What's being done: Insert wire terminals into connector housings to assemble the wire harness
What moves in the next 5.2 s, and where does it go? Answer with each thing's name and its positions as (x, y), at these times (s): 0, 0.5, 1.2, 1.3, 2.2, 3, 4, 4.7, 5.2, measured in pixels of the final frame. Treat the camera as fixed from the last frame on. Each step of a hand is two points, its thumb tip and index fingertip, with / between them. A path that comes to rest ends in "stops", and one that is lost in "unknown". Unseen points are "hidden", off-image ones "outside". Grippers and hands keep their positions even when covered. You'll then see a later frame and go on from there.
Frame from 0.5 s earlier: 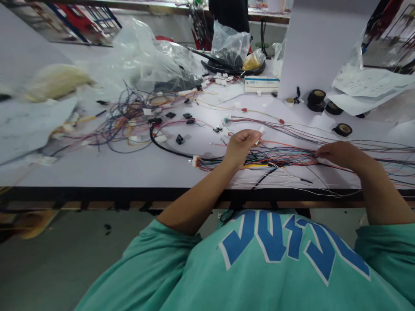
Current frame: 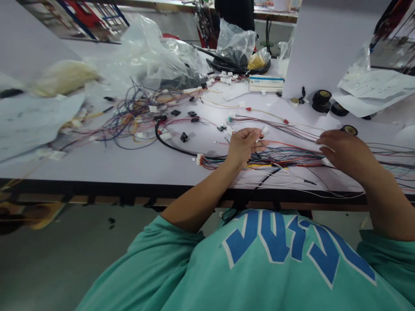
multicolored wire harness with large white connector: (287, 158) (287, 158) (287, 158) (287, 158) (287, 158) (287, 158) (259, 157) (232, 160) (220, 165)
thin wires with small white connector: (276, 143) (272, 146) (277, 146) (277, 146) (285, 139) (277, 107) (259, 123) hidden hidden
left hand: (263, 128)/(259, 133) (258, 129)/(255, 133) (266, 129)/(265, 137) (265, 130)/(264, 138) (255, 126)/(258, 132) (252, 100)/(254, 104) (201, 154)/(203, 153) (194, 159)/(187, 154) (202, 157)/(201, 156)
right hand: (321, 147)/(314, 149) (287, 165)/(282, 153) (289, 155)/(281, 158) (286, 162)/(278, 156) (403, 119)/(373, 125) outside (237, 133)/(238, 140) (226, 148)/(224, 156) (224, 164)/(228, 173)

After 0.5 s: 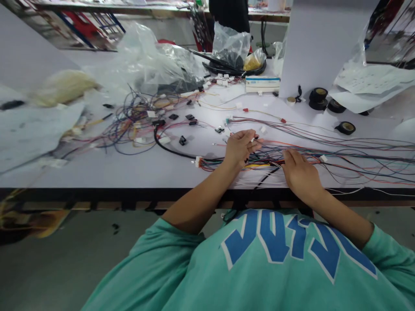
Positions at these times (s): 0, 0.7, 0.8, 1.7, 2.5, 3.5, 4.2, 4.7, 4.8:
multicolored wire harness with large white connector: (279, 158) (279, 158) (279, 158) (279, 158) (279, 158) (255, 157) (224, 162) (212, 168) (211, 169)
thin wires with small white connector: (269, 145) (274, 145) (274, 146) (281, 138) (272, 106) (255, 123) hidden hidden hidden
left hand: (254, 129)/(252, 134) (263, 129)/(262, 137) (262, 130)/(261, 138) (252, 126)/(255, 132) (248, 100)/(250, 104) (200, 156)/(201, 155) (191, 162)/(185, 156) (198, 159)/(198, 158) (196, 163)/(199, 159)
right hand: (285, 164)/(280, 152) (286, 154)/(279, 157) (283, 160)/(275, 155) (398, 113)/(368, 120) outside/(411, 24) (234, 134)/(235, 141) (222, 149)/(220, 157) (221, 165)/(225, 174) (221, 165)/(225, 174)

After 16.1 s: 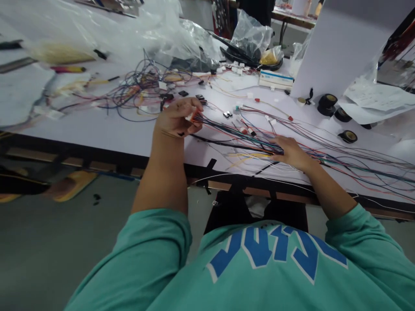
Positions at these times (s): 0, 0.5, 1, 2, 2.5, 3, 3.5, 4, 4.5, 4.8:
multicolored wire harness with large white connector: (269, 148) (270, 150) (264, 151) (266, 149) (270, 147) (288, 156) (311, 151) (310, 150) (308, 153) (308, 154)
left hand: (202, 104)/(197, 111) (197, 110)/(196, 119) (190, 113)/(188, 121) (202, 129)/(203, 129) (208, 89)/(217, 83) (304, 127)/(295, 140) (321, 157)/(314, 165) (322, 156)/(313, 165) (316, 141)/(304, 145) (306, 137)/(306, 132)
right hand: (268, 159)/(267, 144) (269, 159)/(268, 153) (271, 155)/(268, 157) (269, 149)/(265, 146) (261, 153)/(257, 137) (309, 121)/(294, 102) (324, 120)/(313, 120) (319, 122)/(309, 124) (327, 115)/(320, 115) (337, 113)/(329, 112)

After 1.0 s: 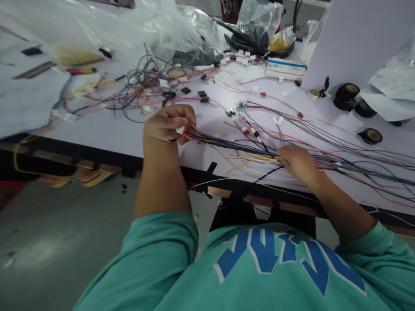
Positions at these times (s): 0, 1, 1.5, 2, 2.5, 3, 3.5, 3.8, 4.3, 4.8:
multicolored wire harness with large white connector: (269, 154) (272, 151) (276, 150) (295, 169) (324, 163) (324, 162) (320, 164) (321, 165) (313, 161) (297, 159)
black electrical tape roll: (370, 136) (370, 136) (370, 136) (370, 136) (370, 136) (370, 136) (370, 136) (370, 136) (372, 131) (375, 126)
left hand: (187, 113)/(186, 122) (203, 130)/(204, 129) (204, 84)/(213, 77) (317, 135)/(304, 150) (338, 171)/(327, 180) (339, 171)/(326, 180) (332, 150)/(315, 153) (319, 143)/(319, 138) (310, 125)/(308, 125) (294, 112)/(280, 112)
right hand: (278, 157)/(274, 159) (274, 151)/(271, 147) (266, 155)/(262, 137) (324, 125)/(306, 98) (345, 124)/(330, 123) (339, 127)/(324, 128) (351, 117)/(340, 116) (366, 114)/(353, 112) (382, 99)/(372, 95) (367, 132)/(362, 125)

